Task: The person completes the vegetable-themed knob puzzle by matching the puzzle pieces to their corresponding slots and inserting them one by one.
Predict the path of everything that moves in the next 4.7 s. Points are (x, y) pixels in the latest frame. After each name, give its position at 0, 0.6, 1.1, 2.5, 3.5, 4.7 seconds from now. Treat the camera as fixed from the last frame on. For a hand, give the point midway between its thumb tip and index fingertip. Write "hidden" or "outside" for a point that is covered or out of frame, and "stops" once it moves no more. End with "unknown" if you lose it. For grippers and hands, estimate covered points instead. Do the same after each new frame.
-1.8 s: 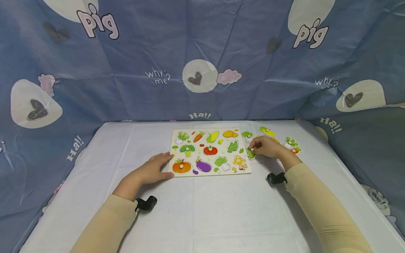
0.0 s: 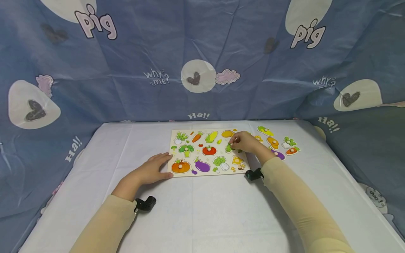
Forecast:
purple eggplant puzzle piece: (278, 155) (278, 155) hidden (276, 154) (276, 153) (257, 155)
right hand: (226, 146) (227, 146) (235, 142) (269, 153) (269, 156) (252, 157)

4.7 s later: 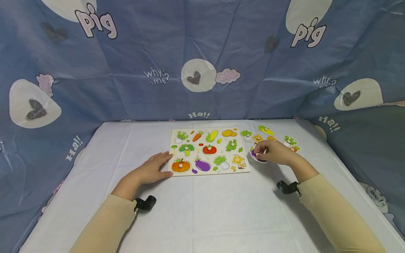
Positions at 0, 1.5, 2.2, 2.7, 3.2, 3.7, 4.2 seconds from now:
purple eggplant puzzle piece: (258, 155) (215, 159) (203, 164) stops
right hand: (252, 156) (210, 160) (198, 163) stops

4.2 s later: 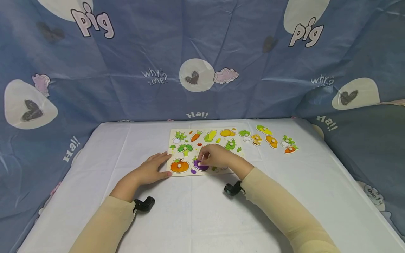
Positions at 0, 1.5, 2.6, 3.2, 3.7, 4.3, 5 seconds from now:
green and white cabbage puzzle piece: (245, 135) (245, 135) (244, 135) (245, 135) (245, 136) (245, 140) (237, 151)
right hand: (196, 163) (239, 140) (241, 135) (240, 136) (241, 136) (241, 141) (233, 152)

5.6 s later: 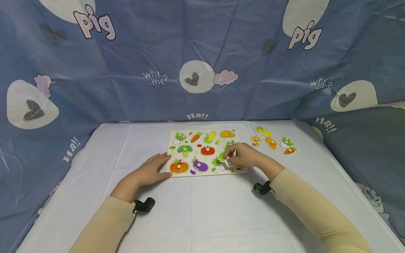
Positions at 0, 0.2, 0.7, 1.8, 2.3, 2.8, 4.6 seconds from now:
right hand: (222, 160) (219, 162) (216, 164) (216, 165) (215, 164) (222, 159) (252, 140)

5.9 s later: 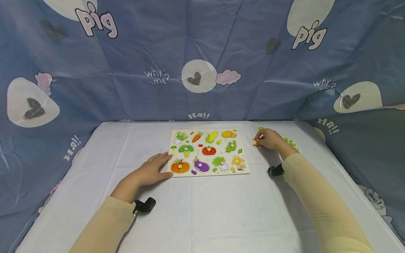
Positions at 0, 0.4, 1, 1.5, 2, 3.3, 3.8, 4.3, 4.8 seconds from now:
yellow-orange mushroom puzzle piece: (257, 142) (256, 144) (253, 150) (247, 156) (239, 162) stops
right hand: (252, 141) (252, 143) (248, 148) (243, 154) (236, 159) (232, 164) (232, 164) (238, 160) (250, 154)

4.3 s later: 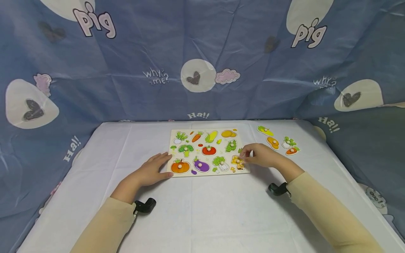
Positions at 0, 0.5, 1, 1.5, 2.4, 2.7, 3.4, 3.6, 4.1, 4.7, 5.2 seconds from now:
golden potato puzzle piece: (273, 142) (273, 142) (273, 142) (273, 142) (272, 142) (272, 142) (268, 144) (268, 144) (260, 142) (250, 138) (238, 136)
right hand: (238, 159) (250, 154) (264, 147) (269, 142) (268, 142) (268, 143) (265, 145) (264, 145) (257, 142) (245, 138) (234, 136)

